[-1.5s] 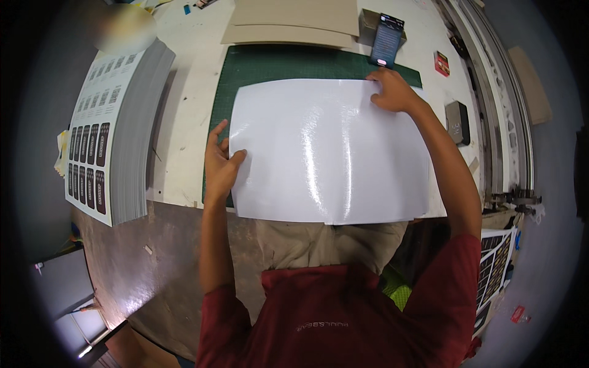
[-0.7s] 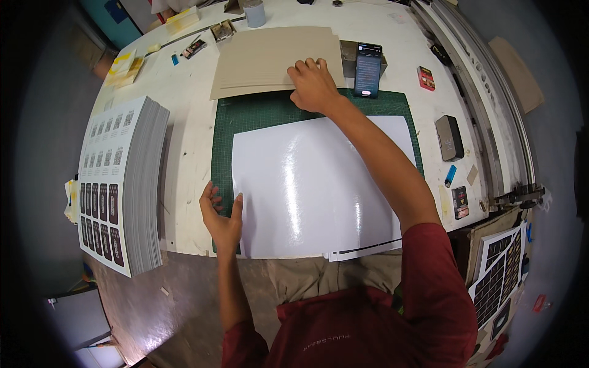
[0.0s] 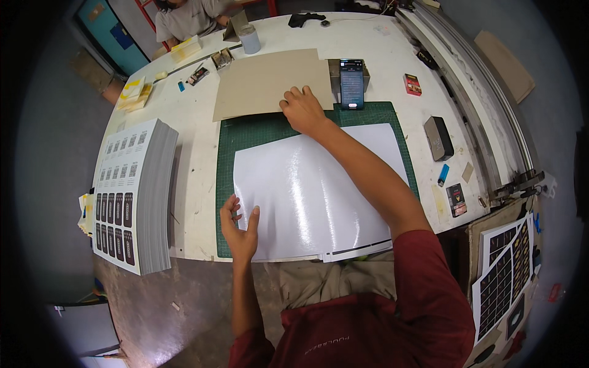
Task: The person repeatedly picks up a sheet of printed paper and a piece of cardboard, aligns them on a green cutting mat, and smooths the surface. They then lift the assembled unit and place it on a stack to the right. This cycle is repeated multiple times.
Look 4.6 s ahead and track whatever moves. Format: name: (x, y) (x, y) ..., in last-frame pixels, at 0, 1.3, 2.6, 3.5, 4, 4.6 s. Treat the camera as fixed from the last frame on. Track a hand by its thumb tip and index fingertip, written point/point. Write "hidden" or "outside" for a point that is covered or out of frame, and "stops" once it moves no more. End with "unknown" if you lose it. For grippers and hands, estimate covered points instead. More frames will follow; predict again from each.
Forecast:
brown cardboard sheet: (271, 83) (367, 181) (361, 185) stops
left hand: (256, 210)/(235, 196) (325, 226)/(325, 211) (335, 235)/(330, 215) (284, 256)/(245, 258) (306, 206)/(273, 186) (303, 153)/(289, 135)
right hand: (291, 109)/(286, 103) (400, 153)/(402, 143) (393, 156)/(396, 146) (363, 211)/(367, 198) (370, 216)/(371, 201) (370, 227)/(371, 211)

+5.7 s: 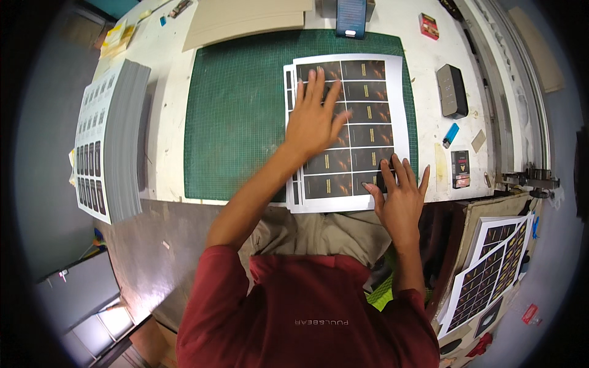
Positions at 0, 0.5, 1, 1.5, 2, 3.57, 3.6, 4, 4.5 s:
printed sheet with glossy white back: (486, 274) (486, 274) (486, 274) (486, 274) (486, 274) (517, 292) (525, 291) (575, 204) (547, 113)
left hand: (350, 121)/(340, 86) (404, 90)/(392, 55) (389, 196)/(397, 150) (384, 251)/(403, 177) (292, 147)/(277, 124) (322, 112)/(319, 80) (334, 110)/(330, 78) (509, 136)/(510, 117) (531, 115)/(518, 114)
right hand: (371, 185)/(385, 164) (367, 190)/(381, 166) (388, 189)/(396, 168) (384, 268)/(410, 200) (396, 135)/(406, 115) (512, 332)/(513, 331) (516, 334)/(517, 332) unknown

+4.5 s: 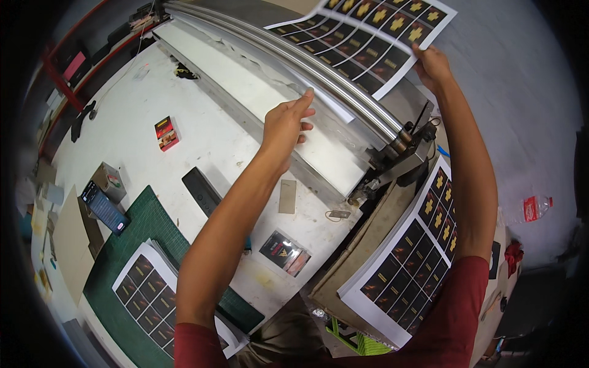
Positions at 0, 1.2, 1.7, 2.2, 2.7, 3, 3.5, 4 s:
printed sheet with glossy white back: (359, 41) hidden (157, 338) (156, 333) (150, 341) (157, 349) stops
brown cardboard sheet: (74, 244) (74, 244) (74, 244) (74, 244) (74, 244) (73, 244) (55, 235) (114, 317)

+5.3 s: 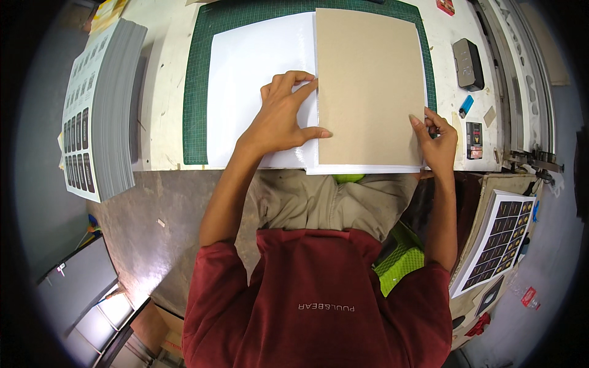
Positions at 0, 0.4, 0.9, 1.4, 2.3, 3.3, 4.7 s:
printed sheet with glossy white back: (308, 97) (308, 97) (308, 97) (308, 97) (308, 97) (308, 97) (370, 89)
left hand: (325, 137)/(316, 83) (326, 136)/(316, 82) (328, 138)/(318, 83) (328, 137)/(317, 80) (327, 138)/(322, 85) (330, 137)/(324, 85) (365, 113)/(329, 52)
right hand: (412, 119)/(423, 108) (412, 119)/(422, 109) (413, 119)/(421, 110) (413, 120)/(420, 109) (411, 118)/(419, 109) (414, 123)/(423, 116) (463, 118)/(469, 102)

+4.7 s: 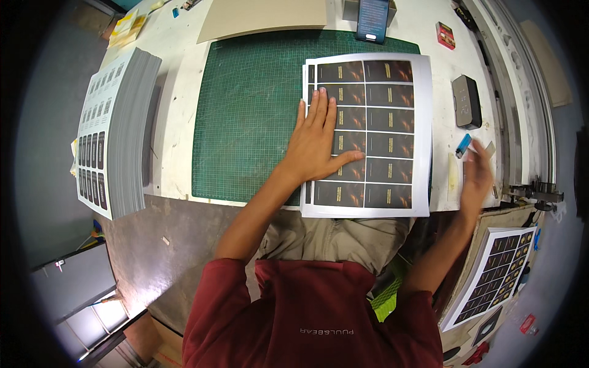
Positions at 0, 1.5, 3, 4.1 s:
printed sheet with glossy white back: (368, 134) (361, 144) stops
printed sheet with glossy white back: (492, 274) (492, 274) (492, 274) (480, 276)
left hand: (361, 159)/(330, 99) (370, 246)/(374, 193) (305, 157)/(291, 124) (338, 145)/(334, 107)
right hand: (457, 162)/(465, 145) (382, 201)/(389, 176) (419, 153)/(424, 124) (487, 305)/(478, 315)

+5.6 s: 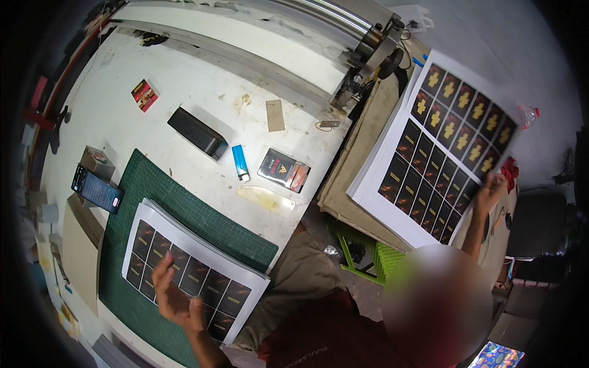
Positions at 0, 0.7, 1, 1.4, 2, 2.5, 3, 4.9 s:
printed sheet with glossy white back: (444, 155) outside outside (257, 6) (70, 253) (138, 352) (176, 307) (171, 316)
brown cardboard sheet: (81, 258) (81, 258) (81, 258) (81, 258) (81, 258) (81, 258) (81, 258) (185, 258)
left hand: (199, 303)/(169, 268) (220, 167)/(225, 135) (251, 76)/(250, 73) (247, 35)/(245, 40) (59, 275)/(59, 237) outside (156, 338)/(142, 326) (210, 322)/(170, 308)
right hand: (490, 174)/(494, 175) outside outside outside (266, 54)/(234, 35) (70, 257)/(61, 246) (121, 238)/(107, 229) (188, 240)/(177, 213)

